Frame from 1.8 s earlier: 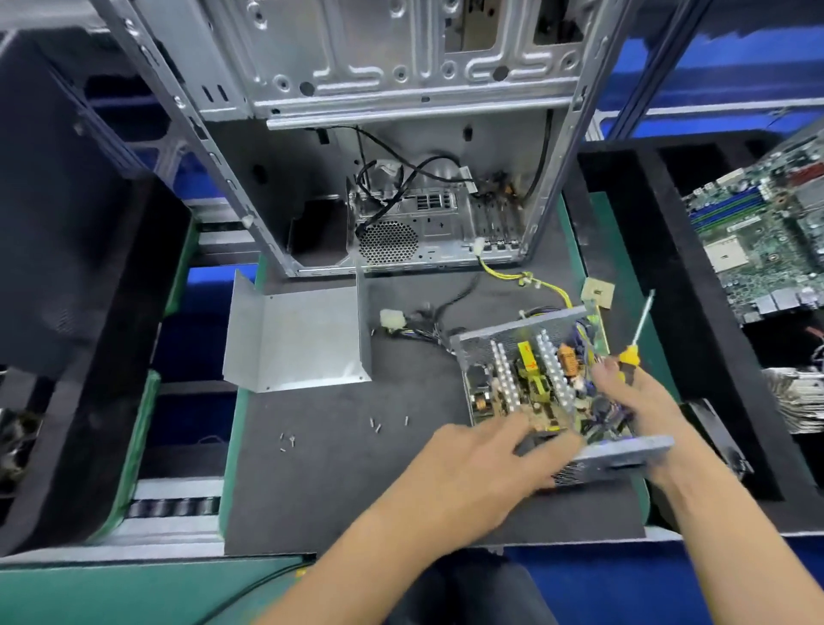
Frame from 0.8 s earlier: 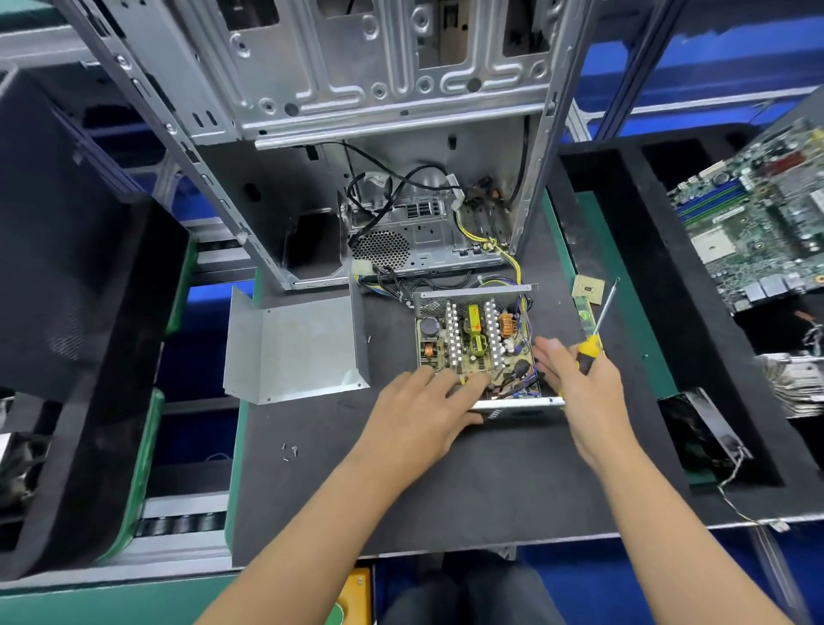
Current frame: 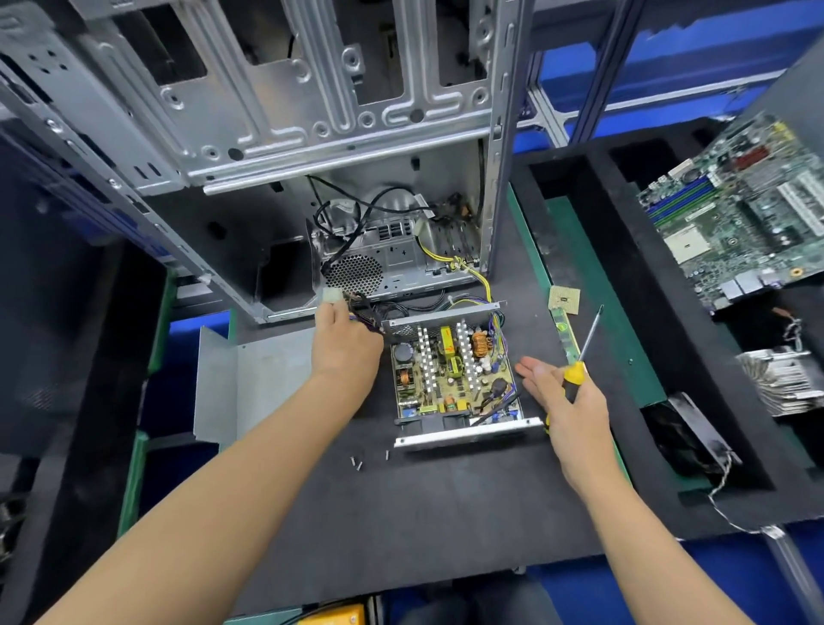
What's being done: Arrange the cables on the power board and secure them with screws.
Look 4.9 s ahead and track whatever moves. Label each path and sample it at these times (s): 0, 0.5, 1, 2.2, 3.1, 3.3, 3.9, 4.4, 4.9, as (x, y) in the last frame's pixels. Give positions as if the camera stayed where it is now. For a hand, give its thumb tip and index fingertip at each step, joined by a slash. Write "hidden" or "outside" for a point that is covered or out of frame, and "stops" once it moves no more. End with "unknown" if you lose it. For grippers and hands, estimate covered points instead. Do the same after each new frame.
open power supply unit with cables: (453, 374) (453, 374) (453, 374) (453, 372) (445, 361) (446, 360) (445, 370) (467, 385) (461, 382)
yellow and black screwdriver: (577, 370) (586, 359) (461, 405) (552, 467) (557, 462) (547, 472) (541, 314) (566, 302) (535, 319)
small silver screw: hidden hidden (384, 368) (516, 411) (550, 348) (550, 348) hidden hidden hidden
left hand: (354, 346)/(356, 353) (367, 345)/(372, 344) (369, 365)/(380, 359) (472, 462)/(467, 403) (475, 428)/(476, 385) (477, 428)/(476, 389) (466, 435)/(462, 397) (460, 377)/(471, 360) (444, 369)/(458, 349)
right hand: (535, 365)/(526, 363) (567, 351)/(553, 372) (469, 411)/(449, 395) (559, 462)/(535, 467) (564, 462)/(541, 460) (558, 471)/(538, 471) (523, 327)/(543, 337) (560, 310)/(573, 337) (503, 326)/(498, 338)

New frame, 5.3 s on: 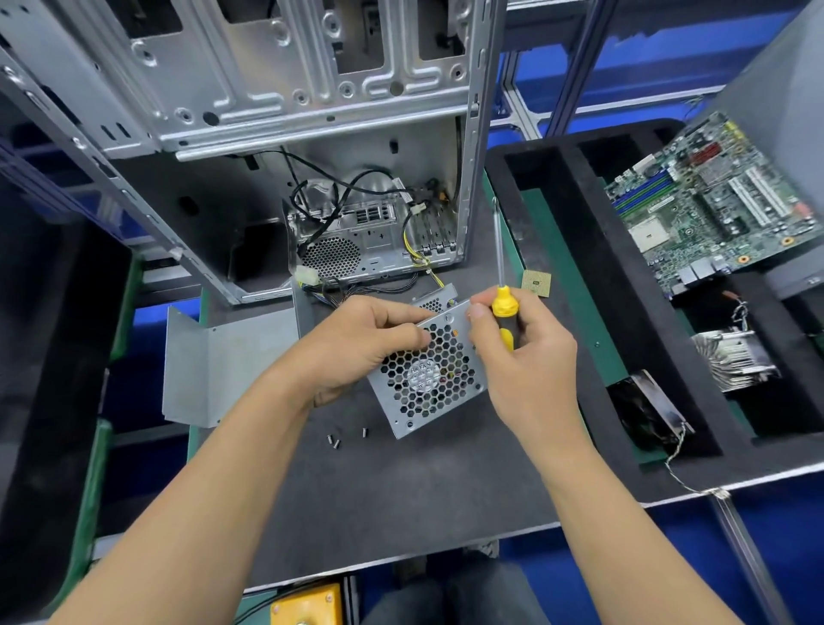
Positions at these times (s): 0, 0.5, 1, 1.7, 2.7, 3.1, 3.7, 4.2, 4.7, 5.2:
open power supply unit with cables: (440, 358) (440, 358) (434, 357) (429, 352) (431, 350) (434, 352) (438, 351) (441, 352) (441, 354) (454, 377)
yellow and black screwdriver: (505, 300) (501, 300) (486, 296) (459, 296) (465, 295) (472, 305) (526, 306) (532, 334) (530, 332) (554, 379)
small silver screw: hidden hidden hidden hidden (439, 303) (442, 304) (445, 305) (450, 312) (451, 313) (470, 352)
left hand: (425, 342)/(447, 325) (436, 341)/(461, 319) (433, 339)/(446, 317) (431, 333)/(443, 308) (434, 314)/(443, 308) (444, 313)/(448, 308) (449, 315)/(449, 310) (451, 319)/(450, 312) (450, 320)/(450, 313) (462, 370)/(471, 338)
right hand: (478, 305)/(472, 311) (476, 305)/(470, 310) (462, 303)/(459, 308) (444, 307)/(447, 308) (445, 306)/(450, 304) (459, 317)/(450, 307) (546, 326)/(546, 303) (550, 336)/(549, 334) (553, 330)/(551, 334) (569, 381)/(578, 399)

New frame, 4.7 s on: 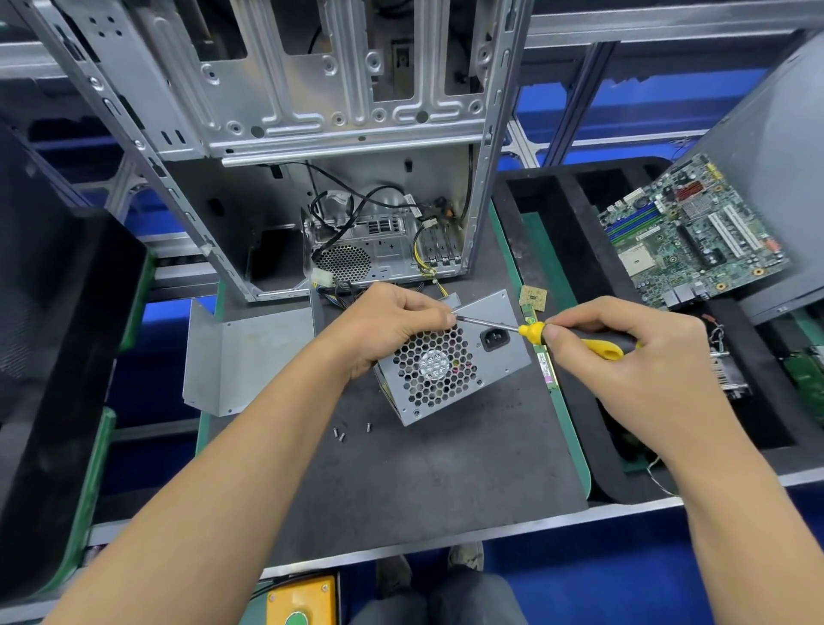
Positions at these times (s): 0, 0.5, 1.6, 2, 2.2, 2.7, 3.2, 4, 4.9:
open power supply unit with cables: (448, 353) (458, 374) (425, 331) stops
yellow and black screwdriver: (532, 331) (551, 372) (516, 424) (518, 424) (520, 423) (535, 406) (527, 410) (525, 404) (513, 415)
small silver screw: (457, 317) (477, 351) (481, 369) stops
left hand: (458, 322)/(458, 316) (466, 368)/(476, 340) (464, 368)/(467, 337) (464, 367)/(465, 333) (465, 367)/(466, 333) (464, 367)/(463, 335) (464, 367)/(461, 332) (463, 371)/(463, 336) (467, 366)/(474, 350)
right hand: (551, 331)/(550, 333) (564, 373)/(571, 390) (527, 428)/(515, 455) (533, 423)/(514, 450) (515, 444)/(527, 428) (542, 416)/(544, 413) (521, 422)/(523, 429) (524, 404)/(531, 430) (513, 414)/(499, 395)

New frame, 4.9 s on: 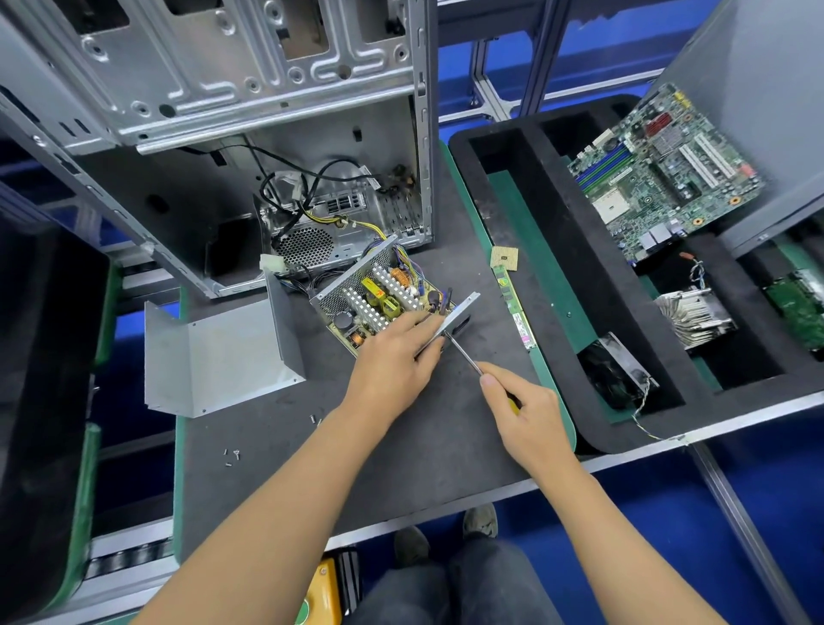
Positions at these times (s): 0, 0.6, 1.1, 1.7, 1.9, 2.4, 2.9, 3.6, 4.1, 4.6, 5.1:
yellow and black screwdriver: (488, 379) (495, 372) (489, 379) (519, 381) (516, 390) (492, 403) (433, 449) (425, 450) (429, 451) (444, 446) (453, 430)
small silver screw: (318, 423) (318, 423) (318, 423) (318, 423) (318, 423) (350, 415) (384, 407) (371, 414) (372, 418) (398, 406) (403, 376)
left hand: (436, 335)/(442, 317) (436, 340)/(432, 283) (436, 337)/(423, 281) (405, 346)/(387, 304) (302, 412)/(303, 407) (313, 418)/(319, 418) (363, 409)/(370, 407) (363, 412)/(375, 406) (364, 414)/(375, 414) (394, 397)/(404, 397) (391, 387)/(390, 369)
right hand: (487, 378)/(472, 361) (484, 372)/(480, 358) (491, 364)/(472, 377) (510, 381)/(504, 386) (506, 394)/(496, 393) (483, 409)/(474, 404) (422, 456)/(416, 449) (414, 453)/(406, 451) (418, 451)/(409, 456) (433, 449)/(425, 448) (442, 432)/(436, 424)

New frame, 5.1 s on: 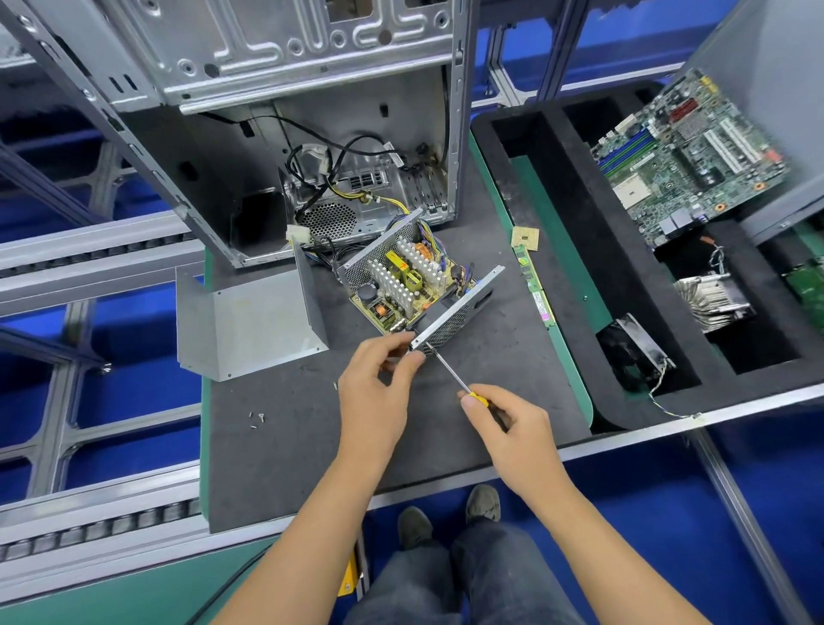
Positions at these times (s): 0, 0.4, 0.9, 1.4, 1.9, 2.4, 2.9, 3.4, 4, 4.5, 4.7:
left hand: (417, 354)/(416, 336) (417, 348)/(421, 333) (425, 344)/(421, 334) (422, 356)/(435, 360) (415, 350)/(416, 335) (415, 349)/(416, 335) (414, 350)/(418, 336) (417, 351)/(419, 336) (423, 352)/(412, 325) stops
right hand: (465, 399)/(460, 390) (464, 398)/(458, 392) (466, 397)/(458, 388) (467, 397)/(460, 384) (469, 395)/(455, 389) (470, 394)/(468, 397) (464, 392)/(451, 408) (468, 393)/(454, 399) (468, 396)/(472, 401) (464, 388)/(451, 403) (465, 390)/(464, 383)

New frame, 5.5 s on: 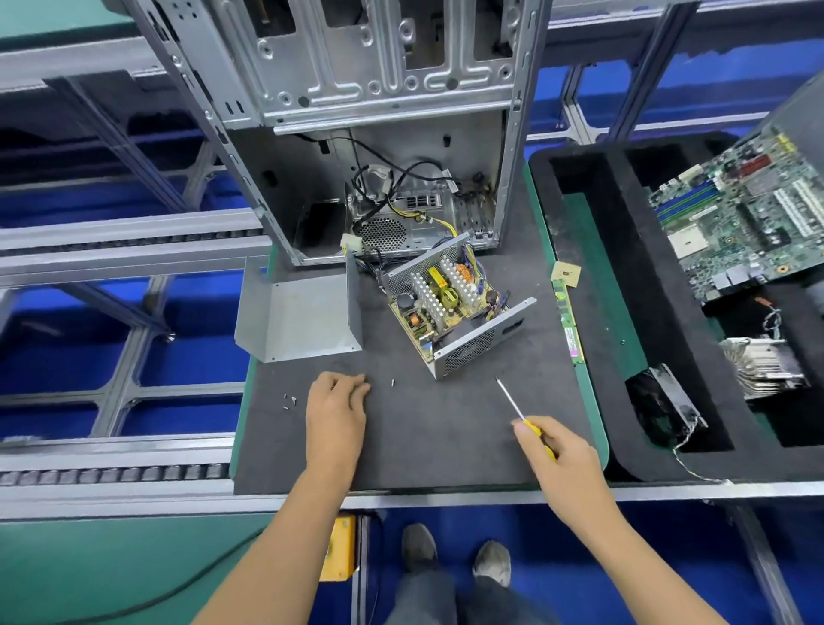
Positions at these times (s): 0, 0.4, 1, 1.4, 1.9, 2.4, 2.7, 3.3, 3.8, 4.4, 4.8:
yellow and black screwdriver: (530, 425) (497, 421) (494, 428) (502, 430) (504, 430) (504, 430) (507, 424) (493, 414) (488, 419) stops
small silver screw: hidden hidden (443, 398) (447, 408) (451, 411) (452, 409) (452, 395) (450, 375) stops
left hand: (360, 389)/(361, 385) (430, 398)/(441, 387) (432, 398)/(445, 397) (435, 406)/(448, 407) (443, 410)/(449, 403) (442, 404)/(451, 396) (437, 399)/(443, 391) (436, 381)/(432, 369) (438, 380)/(434, 372) (438, 379)/(432, 355) (439, 379)/(433, 354)
right hand: (516, 425)/(508, 429) (493, 427)/(481, 420) (492, 429)/(480, 421) (497, 426)/(487, 426) (501, 426)/(490, 431) (497, 431)/(488, 432) (502, 422)/(492, 426) (490, 408)/(479, 411) (472, 422)/(487, 412) (481, 425)/(489, 422) (475, 427)/(486, 421)

